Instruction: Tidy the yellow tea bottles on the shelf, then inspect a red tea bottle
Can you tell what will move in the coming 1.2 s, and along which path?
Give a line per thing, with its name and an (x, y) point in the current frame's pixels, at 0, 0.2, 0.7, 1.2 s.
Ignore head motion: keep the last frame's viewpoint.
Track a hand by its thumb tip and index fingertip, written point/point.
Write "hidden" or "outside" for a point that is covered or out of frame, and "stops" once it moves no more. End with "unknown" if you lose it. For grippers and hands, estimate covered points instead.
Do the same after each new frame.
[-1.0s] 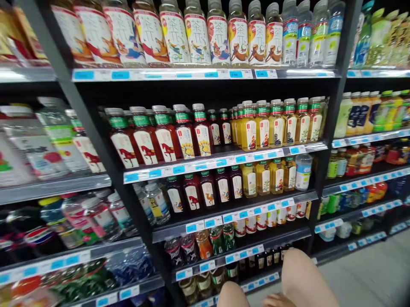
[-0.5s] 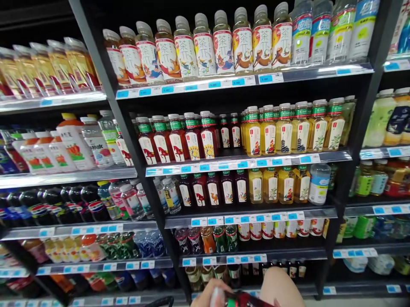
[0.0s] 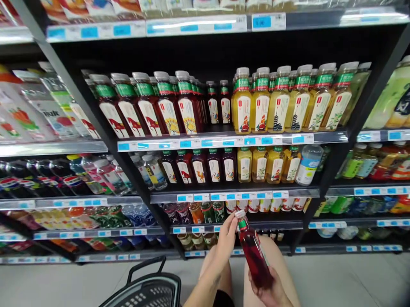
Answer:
red tea bottle with green neck label: (254, 254) (258, 244) (239, 242) (245, 257)
left hand: (236, 218)/(238, 213) (245, 229)/(247, 222) (249, 249)/(237, 237) (249, 258)/(242, 236)
right hand: (269, 269)/(254, 269) (265, 261)/(252, 258) (252, 271)/(251, 248) (256, 275)/(250, 266)

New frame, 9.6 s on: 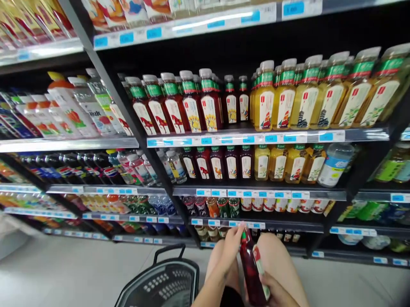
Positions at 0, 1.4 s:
red tea bottle with green neck label: (252, 266) (251, 249)
left hand: (245, 224)/(246, 235) (252, 250)/(244, 230)

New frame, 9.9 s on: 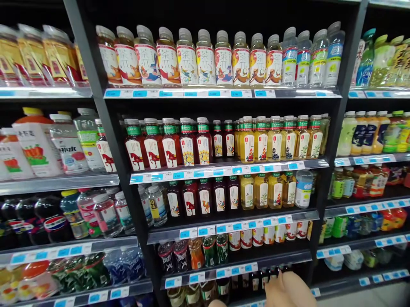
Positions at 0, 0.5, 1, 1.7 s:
red tea bottle with green neck label: hidden hidden (269, 288) (252, 292)

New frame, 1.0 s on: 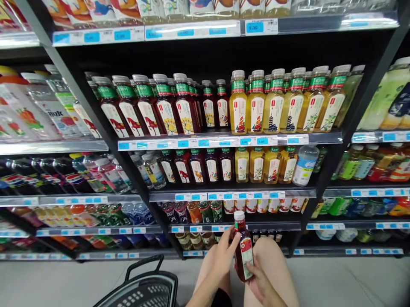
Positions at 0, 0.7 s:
red tea bottle with green neck label: (243, 250) (228, 250)
left hand: (238, 234)/(238, 227) (226, 249)/(225, 230)

